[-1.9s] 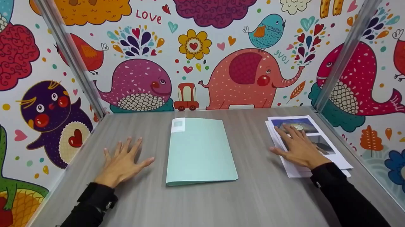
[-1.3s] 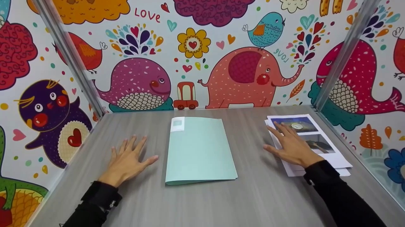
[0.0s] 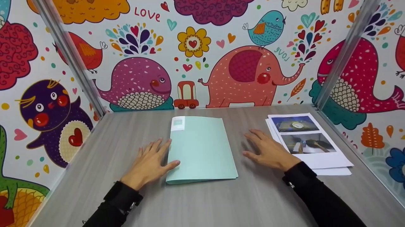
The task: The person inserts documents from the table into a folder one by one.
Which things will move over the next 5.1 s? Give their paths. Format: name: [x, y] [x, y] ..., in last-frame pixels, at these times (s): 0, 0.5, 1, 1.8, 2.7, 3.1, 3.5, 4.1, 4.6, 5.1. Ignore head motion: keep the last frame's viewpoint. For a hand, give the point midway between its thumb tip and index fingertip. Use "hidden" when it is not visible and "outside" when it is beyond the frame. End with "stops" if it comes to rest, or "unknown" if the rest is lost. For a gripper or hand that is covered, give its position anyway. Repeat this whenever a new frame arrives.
mint green folder: [201, 149] [201, 149] [201, 149] [201, 149] [202, 151] [204, 152] [207, 154] [212, 158] [216, 160] [216, 160]
left hand: [174, 153] [180, 155] [185, 158] [187, 163] [188, 166] [190, 168] [192, 171] [197, 174] [201, 179] [202, 179]
right hand: [244, 146] [238, 151] [230, 157] [227, 165] [228, 167] [230, 169] [233, 171] [239, 174] [243, 175] [244, 175]

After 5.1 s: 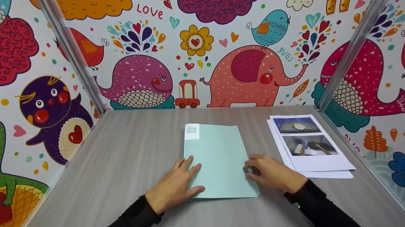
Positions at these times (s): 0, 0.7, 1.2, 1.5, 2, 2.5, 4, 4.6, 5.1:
left hand: [202, 180] [205, 181] [208, 185] [210, 188] [209, 188] [209, 184] [208, 182] [214, 179] [217, 179]
right hand: [245, 176] [247, 176] [247, 176] [247, 175] [246, 172] [245, 168] [250, 155] [249, 148] [249, 147]

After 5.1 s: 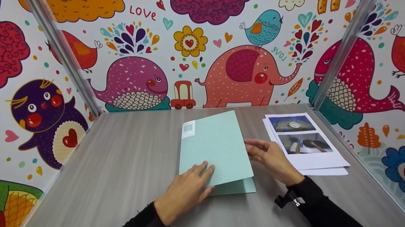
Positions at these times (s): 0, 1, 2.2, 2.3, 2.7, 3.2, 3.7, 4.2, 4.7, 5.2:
mint green folder: [214, 154] [211, 151] [205, 154] [205, 154] [202, 153] [192, 149] [184, 150] [181, 151] [181, 153] [183, 156]
left hand: [213, 180] [202, 173] [175, 156] [176, 156] [176, 156] [166, 156] [168, 169] [172, 177] [183, 182] [191, 186]
right hand: [245, 147] [233, 179] [233, 179] [233, 179] [233, 180] [233, 179] [232, 179] [233, 179] [234, 177] [237, 176]

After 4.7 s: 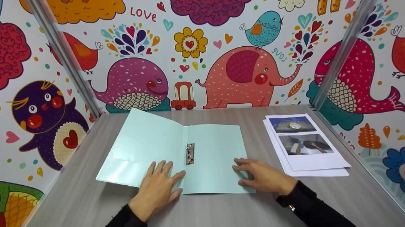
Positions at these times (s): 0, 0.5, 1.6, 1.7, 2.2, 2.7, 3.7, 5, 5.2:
left hand: [183, 183] [191, 187] stops
right hand: [235, 179] [237, 177] [240, 169] [241, 168] [263, 150] [297, 142] [318, 150] [299, 149] [288, 146]

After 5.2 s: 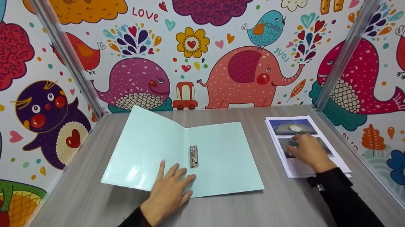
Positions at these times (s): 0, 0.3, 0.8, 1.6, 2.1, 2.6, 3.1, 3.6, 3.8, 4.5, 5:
right hand: [290, 147] [265, 149] [224, 159] [195, 175] [195, 176] [197, 176] [195, 171] [193, 166] [192, 165] [191, 161] [194, 150]

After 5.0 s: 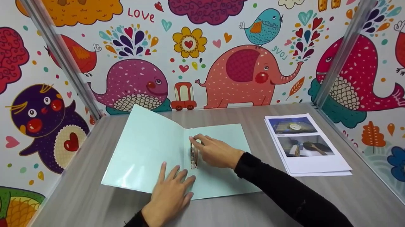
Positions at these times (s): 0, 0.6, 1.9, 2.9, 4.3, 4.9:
right hand: [194, 151] [195, 148] [225, 158] [279, 140] [322, 150] [329, 147]

